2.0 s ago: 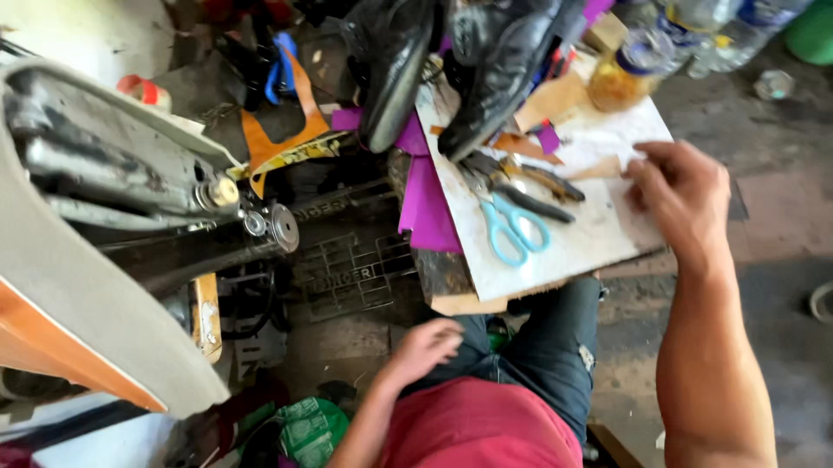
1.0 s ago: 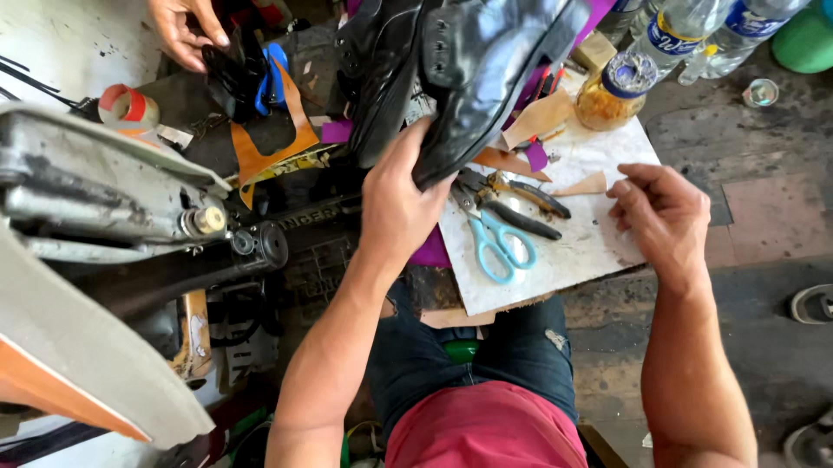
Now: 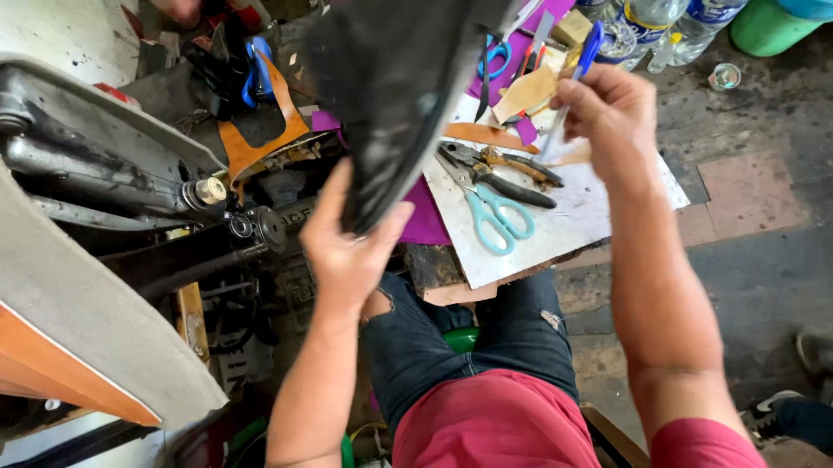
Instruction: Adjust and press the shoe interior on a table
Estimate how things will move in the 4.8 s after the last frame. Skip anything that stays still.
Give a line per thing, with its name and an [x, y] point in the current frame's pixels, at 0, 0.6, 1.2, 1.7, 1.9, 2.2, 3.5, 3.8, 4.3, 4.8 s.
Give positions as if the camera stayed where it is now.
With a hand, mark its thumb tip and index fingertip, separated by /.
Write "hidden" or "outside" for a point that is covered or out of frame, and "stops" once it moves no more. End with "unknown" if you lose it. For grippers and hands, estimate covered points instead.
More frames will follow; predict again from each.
black leather shoe: [397, 91] [363, 127] [499, 227] [479, 253] [457, 289] [435, 306] [418, 347] [411, 351] [459, 253] [478, 203]
blue ballpoint pen: [573, 86] [466, 122] [453, 147] stops
left hand: [408, 209]/[356, 158] [367, 269]/[315, 228] [450, 363]/[422, 325] [379, 385]/[381, 322] [389, 363]/[390, 310] [388, 335]/[382, 332] [348, 319]/[378, 325] [389, 380]/[366, 358] [470, 400]/[470, 357] [455, 301]/[438, 259]
right hand: [563, 85]/[557, 84] [468, 119]/[476, 109] [596, 173]/[527, 139] [541, 226]/[482, 191] [512, 272]/[487, 219] [473, 294]/[456, 237] [406, 411]/[463, 325] [409, 420]/[448, 332] [531, 304]/[497, 272] [509, 275]/[512, 212]

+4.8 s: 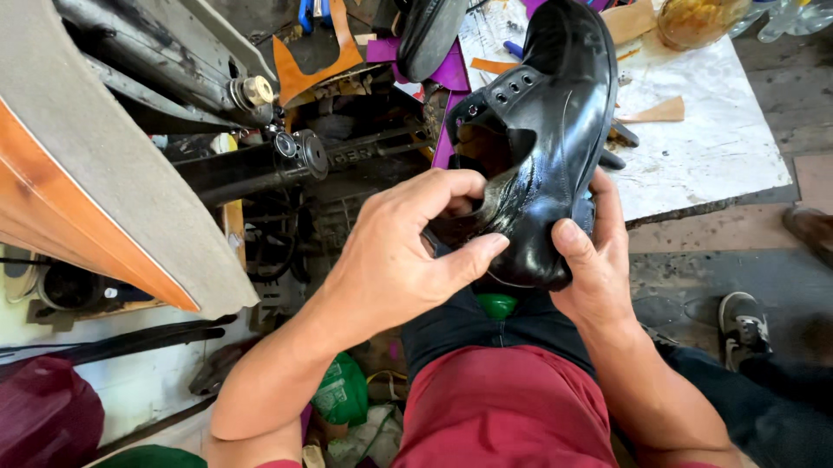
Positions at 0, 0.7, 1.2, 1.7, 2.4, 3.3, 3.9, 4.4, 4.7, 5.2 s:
black leather shoe: [540, 149] [532, 123] [557, 129] [553, 117] [541, 135] [547, 118] [550, 108] [551, 119] [546, 124] [565, 113]
left hand: [501, 242]/[489, 195] [512, 193]/[534, 156] [546, 195]/[576, 145] [575, 224]/[601, 190] [541, 231]/[550, 209] [541, 208]/[532, 229] [538, 192]/[541, 195] [550, 196]/[512, 203] [559, 200]/[534, 195] [580, 168]/[572, 164]
right hand: [563, 229]/[576, 166] [601, 141]/[545, 133] [637, 187]/[581, 146] [605, 228]/[607, 177] [584, 208]/[602, 199] [582, 224]/[578, 226] [573, 210]/[582, 220] [635, 221]/[700, 146] [539, 226]/[613, 182] [556, 210]/[624, 173]

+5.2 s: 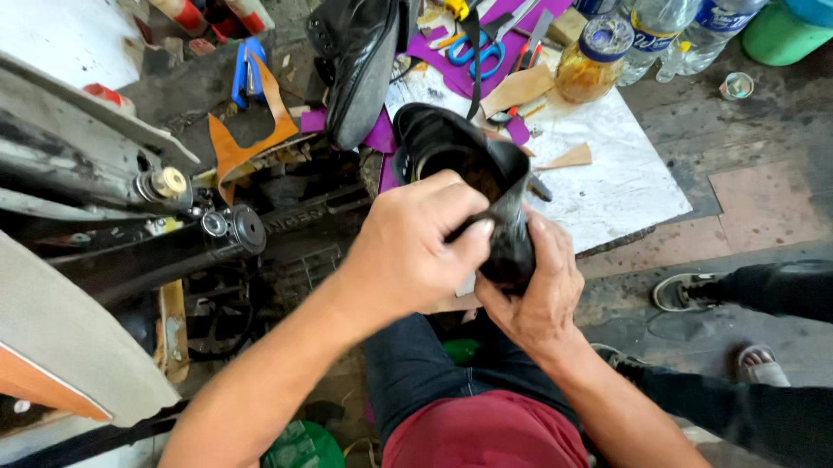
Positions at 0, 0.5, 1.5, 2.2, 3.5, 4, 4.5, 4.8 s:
black leather shoe: [471, 175] [471, 184] [467, 184] [457, 194] [447, 188] [437, 185] [433, 196] [409, 197]
left hand: [486, 228]/[480, 224] [475, 270]/[483, 244] [489, 241]/[485, 215] [468, 257]/[482, 214] [471, 255]/[489, 225] [500, 241]/[517, 230] [435, 287]/[441, 231] [437, 281]/[427, 261]
right hand: [486, 261]/[535, 224] [483, 276]/[530, 238] [471, 272]/[525, 239] [476, 280]/[529, 239] [462, 288]/[521, 238] [460, 294]/[518, 248] [497, 292]/[529, 245] [457, 279]/[440, 248]

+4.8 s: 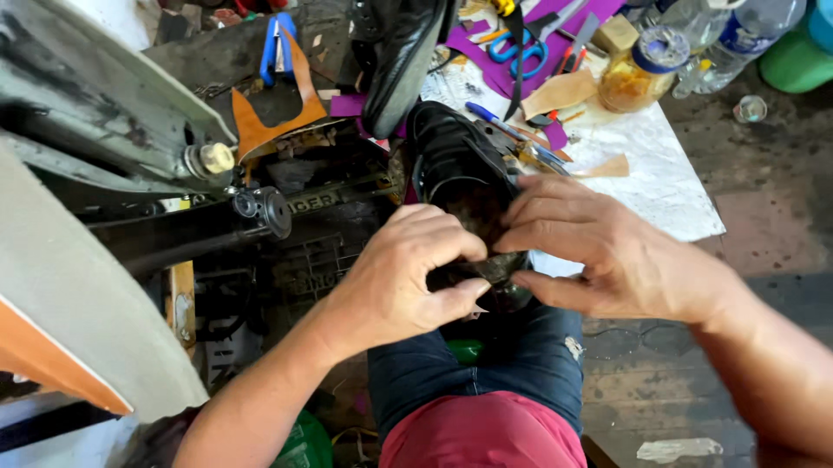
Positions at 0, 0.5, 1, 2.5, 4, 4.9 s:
black leather shoe: [466, 198] [458, 187] [452, 179] [469, 178] [482, 180] [480, 176]
left hand: [485, 286]/[477, 264] [469, 259]/[468, 273] [456, 256]/[449, 277] [476, 283]/[466, 262] [474, 273]/[467, 285] [474, 287]/[476, 267]
right hand: [514, 287]/[496, 253] [519, 272]/[508, 262] [505, 271]/[498, 268] [502, 284]/[503, 290] [501, 301]/[495, 271] [496, 303]/[499, 277]

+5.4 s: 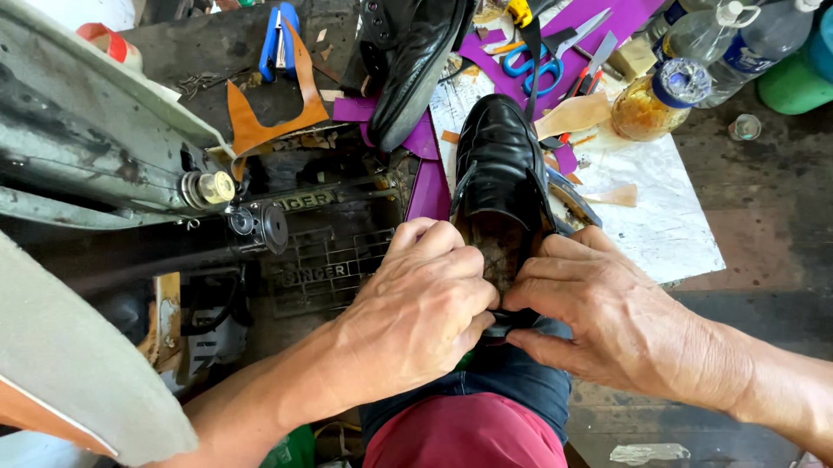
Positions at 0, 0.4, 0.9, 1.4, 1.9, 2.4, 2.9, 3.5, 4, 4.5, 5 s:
left hand: [495, 317]/[469, 317] [490, 316]/[465, 320] [500, 322]/[484, 315] [506, 314]/[486, 322] [497, 324]/[496, 314] [490, 321]/[488, 315] [511, 315]/[486, 316] [466, 317]/[465, 316] [486, 311]/[476, 311] [500, 325]/[484, 324] [494, 312]/[478, 303]
right hand: [503, 342]/[509, 313] [504, 344]/[505, 316] [511, 341]/[519, 312] [511, 340]/[540, 316] [532, 343]/[536, 323] [551, 347]/[538, 332] [536, 332]/[529, 338] [531, 326]/[528, 336] [537, 318]/[531, 331] [534, 329]/[527, 339] [527, 319]/[523, 314]

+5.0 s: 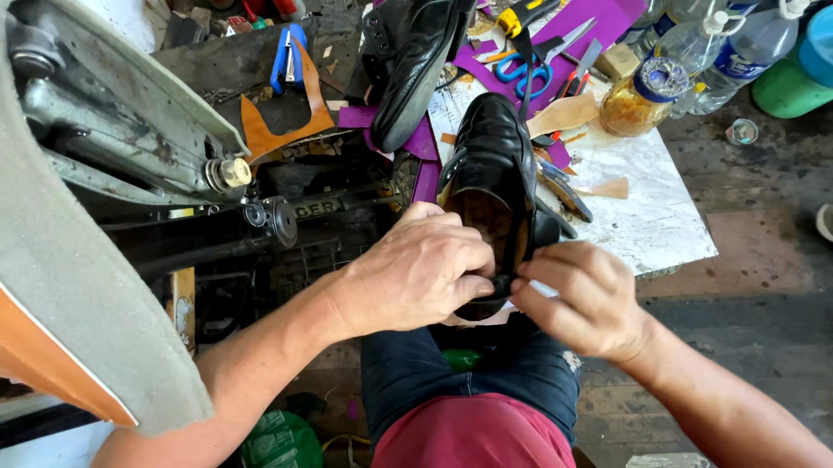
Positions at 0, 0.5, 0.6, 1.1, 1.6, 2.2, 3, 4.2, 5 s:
black leather shoe: [492, 202] [480, 205] [478, 205] [474, 178] [589, 199] [579, 206] [575, 201] [574, 217] [581, 218]
left hand: [491, 292]/[476, 285] [461, 291]/[450, 284] [457, 290]/[447, 284] [433, 261]/[415, 261] [492, 238]/[502, 243] [504, 254]/[502, 263] [500, 242]/[506, 230] [474, 274]/[492, 265] [516, 269]/[512, 262]
right hand: [521, 293]/[517, 289] [503, 284]/[498, 264] [497, 280]/[495, 262] [478, 229]/[498, 236] [548, 261]/[552, 271] [521, 275]/[524, 269] [532, 266]/[527, 270] [538, 296]/[531, 293] [541, 284]/[541, 291]

